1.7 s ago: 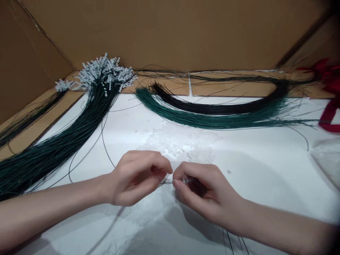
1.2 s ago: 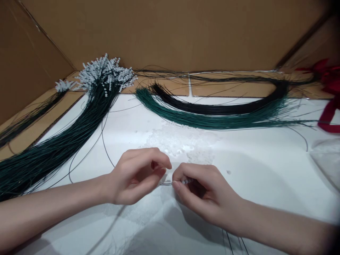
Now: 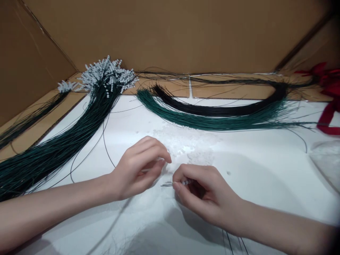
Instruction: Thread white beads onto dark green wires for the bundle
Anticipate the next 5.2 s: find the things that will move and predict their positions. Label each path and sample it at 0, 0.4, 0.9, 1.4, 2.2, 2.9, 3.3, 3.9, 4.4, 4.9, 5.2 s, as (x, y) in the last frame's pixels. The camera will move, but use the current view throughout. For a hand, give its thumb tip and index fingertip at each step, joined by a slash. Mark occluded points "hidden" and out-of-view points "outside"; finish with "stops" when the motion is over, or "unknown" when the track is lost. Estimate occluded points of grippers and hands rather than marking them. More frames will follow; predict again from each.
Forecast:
bunch of dark green wires with threaded white beads: (185, 183) (186, 183) (186, 183) (189, 178) (193, 174) stops
small white bead: hidden hidden hidden (165, 161) (166, 169) (170, 171) stops
left hand: (163, 163)/(170, 164) (159, 156)/(168, 155) (160, 154)/(168, 156) (162, 160)/(168, 160) (164, 168)/(170, 165) (167, 173)/(168, 160) stops
right hand: (176, 187)/(183, 196) (176, 186)/(182, 196) (175, 188)/(182, 195) (176, 181)/(177, 186) (178, 175)/(182, 182) (179, 173)/(184, 180) (178, 173)/(183, 180) (179, 172)/(184, 179) (179, 174)/(186, 182) (178, 175)/(185, 182) (178, 177)/(186, 184)

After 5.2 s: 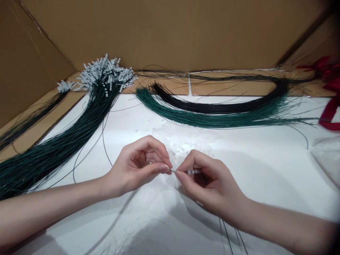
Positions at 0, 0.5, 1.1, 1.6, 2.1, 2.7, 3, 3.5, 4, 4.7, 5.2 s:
small white bead: (171, 169) (172, 169) (172, 170) (173, 170) (178, 170) (183, 170) (180, 169) (180, 170) (180, 170) hidden hidden
left hand: (168, 169)/(166, 158) (169, 169)/(167, 159) (169, 169)/(168, 159) (169, 169)/(170, 161) (170, 171)/(171, 162) (169, 173)/(172, 166) (168, 173)/(171, 166) (167, 172)/(170, 164) (161, 154)/(168, 150) (165, 151)/(165, 152) (167, 154)/(166, 153)
right hand: (177, 175)/(185, 181) (177, 174)/(185, 180) (177, 173)/(184, 180) (177, 174)/(184, 180) (178, 173)/(185, 180) (176, 178)/(179, 177) (180, 178)/(176, 178) (177, 178)/(179, 181) (178, 180)/(177, 179) (177, 174)/(177, 180) (176, 175)/(178, 183)

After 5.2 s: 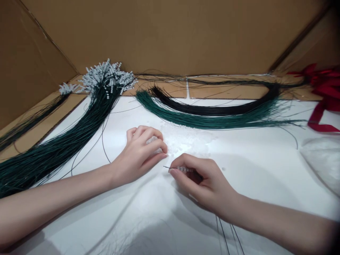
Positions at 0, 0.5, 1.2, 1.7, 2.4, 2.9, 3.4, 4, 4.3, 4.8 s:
small white bead: hidden (165, 156) (167, 167) (167, 169) (166, 170) (169, 172) stops
left hand: (165, 153)/(164, 153) (164, 153)/(162, 156) (165, 170)/(165, 160) (166, 172)/(167, 161) (165, 171)/(167, 161) (164, 173)/(169, 165) (164, 174)/(169, 166) (164, 173)/(169, 163) (164, 174)/(169, 165) (166, 173)/(169, 166)
right hand: (173, 172)/(176, 180) (173, 171)/(177, 181) (175, 172)/(178, 181) (175, 175)/(176, 183) (175, 177)/(176, 185) (176, 178)/(176, 186) (175, 178)/(175, 186) (175, 177)/(174, 185) (176, 178)/(175, 187) (176, 179)/(176, 188)

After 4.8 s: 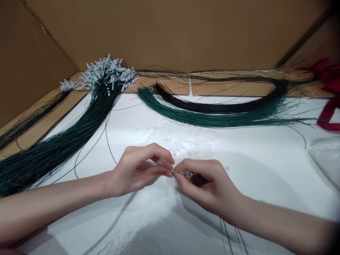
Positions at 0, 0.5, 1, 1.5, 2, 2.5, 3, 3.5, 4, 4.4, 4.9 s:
bunch of dark green wires with threaded white beads: (189, 174) (188, 175) (192, 171) (191, 170) (193, 167) (192, 168) (191, 168) (191, 167) (190, 168) stops
small white bead: (172, 171) (173, 172) (174, 172) (174, 170) hidden hidden hidden hidden hidden (179, 169) (181, 169)
left hand: (168, 171)/(172, 165) (168, 172)/(172, 166) (168, 175)/(173, 167) (169, 174)/(173, 162) (172, 177)/(173, 158) (168, 174)/(172, 161) (170, 173)/(175, 165) (169, 173)/(173, 164) (169, 172)/(174, 159) (164, 175)/(172, 164) (163, 175)/(172, 164)
right hand: (178, 178)/(179, 187) (179, 178)/(179, 189) (179, 175)/(183, 183) (180, 173)/(183, 181) (180, 169)/(182, 178) (179, 169)/(180, 178) (179, 170)/(179, 178) (179, 171)/(181, 177) (179, 169)/(181, 177) (176, 175)/(178, 175) (180, 176)/(179, 176)

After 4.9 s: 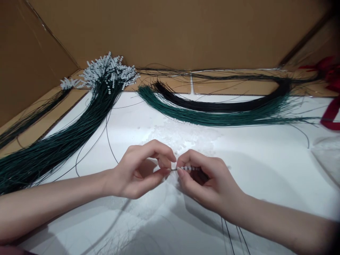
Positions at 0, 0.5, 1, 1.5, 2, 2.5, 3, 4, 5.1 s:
small white bead: hidden hidden hidden hidden hidden hidden (170, 153) (172, 203) hidden
left hand: (164, 174)/(173, 162) (165, 173)/(172, 160) (165, 173)/(172, 160) (165, 154)/(171, 149) (165, 152)/(173, 153) (166, 153)/(174, 155) (165, 154)/(174, 156) (165, 167)/(168, 167) (182, 200)/(178, 191)
right hand: (181, 174)/(180, 175) (185, 179)/(176, 173) (179, 179)/(174, 172) (178, 175)/(174, 177) (177, 176)/(175, 179) (179, 176)/(180, 183) (179, 176)/(180, 183) (181, 172)/(182, 179) (184, 164)/(185, 172)

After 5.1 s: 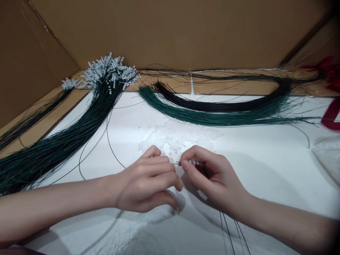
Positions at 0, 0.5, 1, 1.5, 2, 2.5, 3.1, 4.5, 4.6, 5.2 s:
bunch of dark green wires with threaded white beads: (194, 162) (196, 159) (198, 157) (198, 156) (198, 159) (194, 163) stops
small white bead: hidden hidden hidden (182, 182) (177, 172) (173, 165) (173, 166) stops
left hand: (182, 198)/(178, 190) (162, 142)/(162, 149) (170, 172)/(173, 173) (178, 178)/(180, 182) (172, 173)/(178, 172) (173, 169)/(171, 156) (170, 168)/(171, 155) (172, 169)/(172, 155) stops
right hand: (184, 163)/(185, 171) (185, 159)/(187, 167) (188, 156)/(188, 164) (189, 153)/(190, 164) (186, 157)/(188, 165) (180, 164)/(182, 172) (180, 167)/(182, 176) stops

